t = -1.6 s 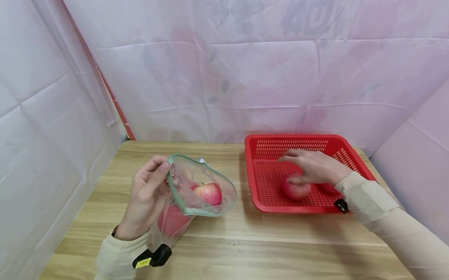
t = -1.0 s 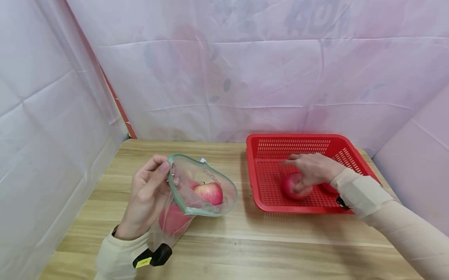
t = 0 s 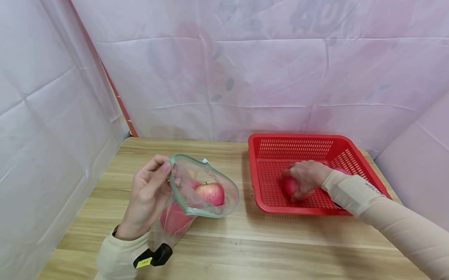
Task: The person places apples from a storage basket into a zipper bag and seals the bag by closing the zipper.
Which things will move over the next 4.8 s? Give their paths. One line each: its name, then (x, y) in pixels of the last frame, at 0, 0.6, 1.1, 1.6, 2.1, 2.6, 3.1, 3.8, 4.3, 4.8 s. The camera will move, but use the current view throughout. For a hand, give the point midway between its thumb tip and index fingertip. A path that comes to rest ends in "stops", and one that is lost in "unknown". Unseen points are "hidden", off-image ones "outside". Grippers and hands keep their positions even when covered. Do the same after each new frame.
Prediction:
red apple with green stem: (297, 186) (296, 187) (294, 186) (294, 183) (290, 180) (286, 176) (286, 176) (283, 174) (279, 172) (278, 171)
right hand: (297, 191) (298, 197) (298, 193) (297, 189) (293, 185) (289, 181) (290, 182) (287, 180) (283, 177) (281, 177)

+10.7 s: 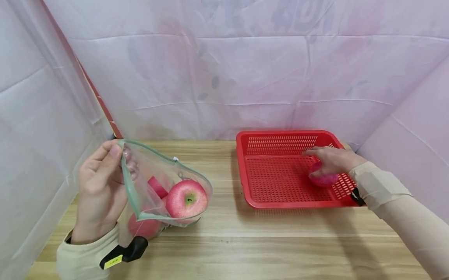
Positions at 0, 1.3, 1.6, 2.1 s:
clear zipper bag with green trim: (163, 194) (185, 200) (192, 202) (194, 203)
pink streaked apple: (323, 174) (318, 171) (314, 168) (311, 163)
left hand: (126, 151) (161, 160) (170, 162) (179, 163)

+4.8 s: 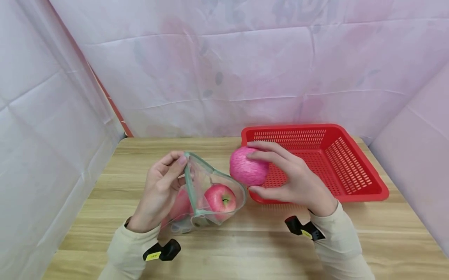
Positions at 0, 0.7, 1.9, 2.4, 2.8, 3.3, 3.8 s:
clear zipper bag with green trim: (203, 197) (199, 198) (195, 199) (193, 197) (191, 194) stops
pink streaked apple: (249, 166) (224, 182) (208, 184) (201, 183) (194, 182) (190, 186) (190, 186)
left hand: (193, 161) (192, 161) (190, 160) (184, 157) (176, 155) (167, 153) (169, 149)
right hand: (257, 174) (231, 194) (221, 191) (219, 186) (222, 176) (220, 166) (219, 175)

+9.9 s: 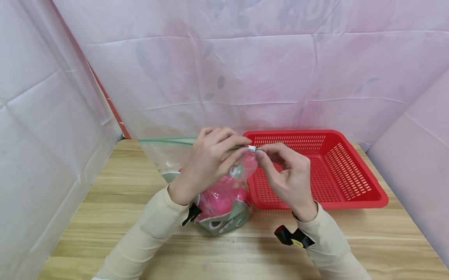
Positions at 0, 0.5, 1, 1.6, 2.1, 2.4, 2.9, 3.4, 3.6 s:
left hand: (257, 150) (256, 152) (247, 150) (238, 149) (228, 149) (223, 149) (215, 148) (207, 147) (205, 146)
right hand: (265, 154) (264, 155) (268, 155) (270, 155) (273, 156) (275, 156) (280, 156) (283, 156) (283, 155)

